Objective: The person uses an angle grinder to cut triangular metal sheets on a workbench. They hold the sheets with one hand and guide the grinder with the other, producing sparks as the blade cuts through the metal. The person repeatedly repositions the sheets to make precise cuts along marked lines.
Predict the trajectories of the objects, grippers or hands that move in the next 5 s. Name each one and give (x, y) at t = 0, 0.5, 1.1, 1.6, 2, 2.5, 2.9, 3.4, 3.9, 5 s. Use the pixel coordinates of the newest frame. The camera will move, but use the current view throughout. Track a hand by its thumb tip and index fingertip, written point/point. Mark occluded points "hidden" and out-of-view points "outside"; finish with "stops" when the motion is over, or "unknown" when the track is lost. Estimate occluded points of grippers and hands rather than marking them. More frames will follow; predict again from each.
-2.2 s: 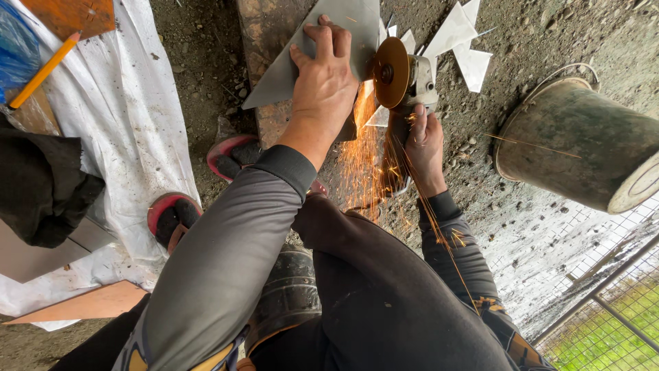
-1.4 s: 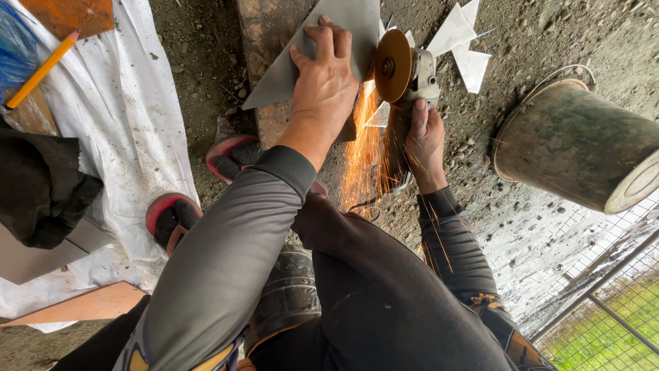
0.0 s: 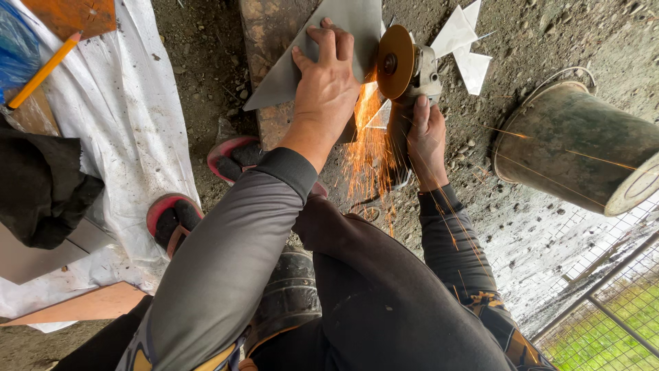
angle grinder with orange disc: (411, 87) (409, 85) (410, 77) (412, 75) (409, 79) (410, 82) (396, 120) (408, 141) (405, 146) (404, 135)
gray kite-shaped metal sheet: (325, 54) (325, 54) (328, 49) (328, 51) (329, 54) (332, 56) (319, 63) (326, 73) (326, 74) (322, 44)
left hand: (333, 78)/(330, 56) (332, 76)/(331, 52) (338, 74)/(331, 47) (342, 77)/(332, 48) (341, 80)/(334, 50) (340, 84)/(333, 67) (333, 80)/(342, 36) (337, 90)/(355, 53) (256, 76)/(217, 67) outside
right hand: (423, 99)/(411, 113) (422, 97)/(409, 112) (421, 91)/(411, 107) (423, 89)/(408, 100) (420, 97)/(408, 105) (420, 94)/(409, 102) (413, 127)/(398, 137) (425, 150)/(404, 150) (424, 154)/(406, 157) (420, 143)/(402, 143)

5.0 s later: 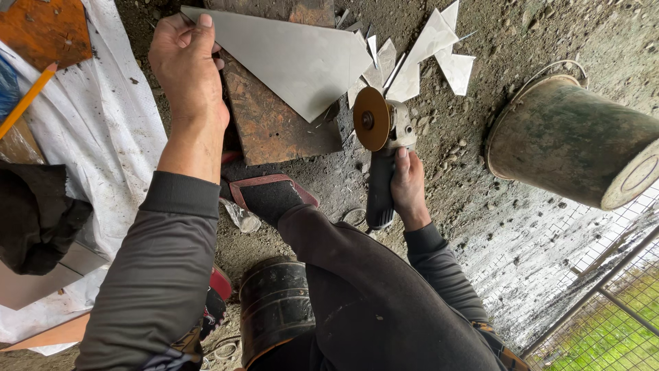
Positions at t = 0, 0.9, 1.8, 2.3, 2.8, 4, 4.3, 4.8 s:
angle grinder with orange disc: (388, 142) (384, 134) (382, 131) (382, 127) (380, 124) (380, 112) (381, 108) (382, 100)
left hand: (206, 17)/(206, 21) (305, 85)/(275, 39) (293, 75)/(275, 32) (294, 76)/(275, 38) (293, 77)/(275, 47) (289, 87)/(269, 54) stops
right hand: (404, 150)/(389, 149) (396, 141)/(388, 145) (396, 139)/(389, 144) (395, 137)/(386, 140) (393, 137)/(384, 137) (391, 123)/(381, 131) (390, 119)/(382, 123) (391, 111)/(382, 123)

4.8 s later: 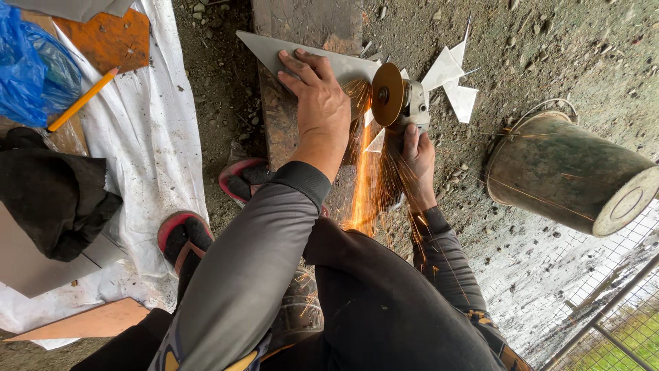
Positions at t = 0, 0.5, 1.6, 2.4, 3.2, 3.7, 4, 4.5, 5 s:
angle grinder with orange disc: (403, 117) (405, 107) (406, 99) (395, 143) (397, 137) (400, 133) (401, 131) (397, 134) (397, 129)
right hand: (411, 126)/(400, 139) (415, 116)/(403, 128) (417, 111)/(403, 119) (409, 153)/(399, 160) (411, 147)/(401, 158) (413, 141)/(402, 153) (414, 140)/(404, 148) (409, 143)/(403, 156) (409, 137)/(402, 148)

